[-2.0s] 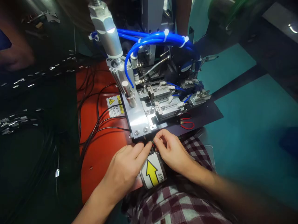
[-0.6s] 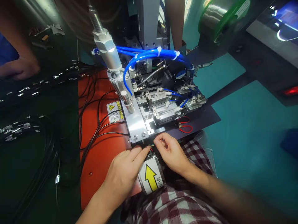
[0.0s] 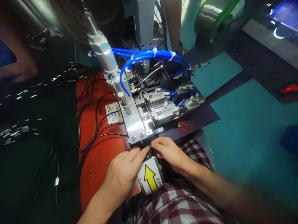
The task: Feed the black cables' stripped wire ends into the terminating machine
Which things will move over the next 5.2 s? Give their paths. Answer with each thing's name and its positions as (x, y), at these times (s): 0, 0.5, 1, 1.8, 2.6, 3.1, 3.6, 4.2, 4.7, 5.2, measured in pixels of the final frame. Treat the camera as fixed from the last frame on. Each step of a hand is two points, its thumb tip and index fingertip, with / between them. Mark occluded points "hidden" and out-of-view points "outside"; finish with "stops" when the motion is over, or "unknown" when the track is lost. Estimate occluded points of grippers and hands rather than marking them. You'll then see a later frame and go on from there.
left hand: (141, 159)/(149, 148) (138, 158)/(146, 150) (139, 156)/(147, 150) (139, 158)/(146, 151) (139, 158)/(146, 151) (140, 158)/(145, 150) (134, 159)/(145, 148) (141, 159)/(147, 149) stops
right hand: (149, 142)/(154, 149) (151, 142)/(152, 148) (153, 140)/(153, 148) (154, 146)/(154, 151) (151, 144)/(151, 147) (153, 141)/(156, 147) (150, 142)/(153, 148) (151, 143)/(152, 147) (151, 144)/(154, 148) (153, 141)/(154, 147)

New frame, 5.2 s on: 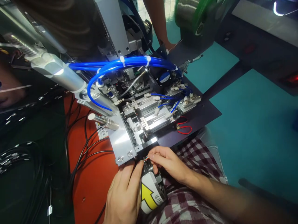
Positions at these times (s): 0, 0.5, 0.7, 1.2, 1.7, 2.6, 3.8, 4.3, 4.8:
black cable with stripped wire ends: (145, 160) (145, 159) (145, 159) (144, 159) (144, 167) outside stops
left hand: (135, 178)/(144, 163) (134, 178)/(142, 163) (134, 178)/(142, 163) (135, 178)/(142, 163) (135, 179)/(143, 164) (126, 196)/(124, 174) outside outside outside/(146, 218)
right hand: (147, 155)/(150, 161) (147, 158)/(148, 162) (146, 159)/(149, 162) (146, 154)/(148, 160) (145, 156)/(148, 162) (145, 159)/(151, 164) outside outside outside

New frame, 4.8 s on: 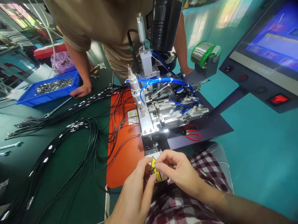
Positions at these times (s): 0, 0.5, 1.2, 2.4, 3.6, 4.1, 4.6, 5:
black cable with stripped wire ends: (116, 190) (121, 178) (121, 178) (121, 175) (118, 176) stops
left hand: (154, 176)/(156, 162) (160, 156)/(160, 150) (158, 158)/(160, 155) (158, 151)/(156, 154) (153, 151)/(151, 152) (155, 152)/(153, 154) (159, 154)/(157, 153) (158, 154)/(156, 156)
right hand: (155, 165)/(157, 167) (163, 148)/(168, 155) (160, 153)/(161, 159) (159, 154)/(161, 158) (156, 156)/(157, 162) (158, 154)/(158, 154) (157, 155)/(159, 160) (157, 160)/(158, 165)

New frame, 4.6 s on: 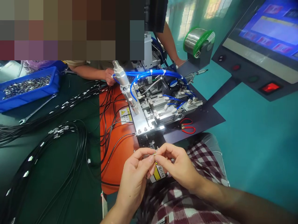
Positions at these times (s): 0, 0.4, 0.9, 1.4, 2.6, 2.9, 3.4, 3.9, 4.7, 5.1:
left hand: (155, 155)/(154, 153) (154, 154)/(153, 157) (156, 156)/(155, 159) (155, 156)/(154, 159) (156, 157)/(153, 159) (159, 157)/(156, 160) (159, 160)/(159, 164) stops

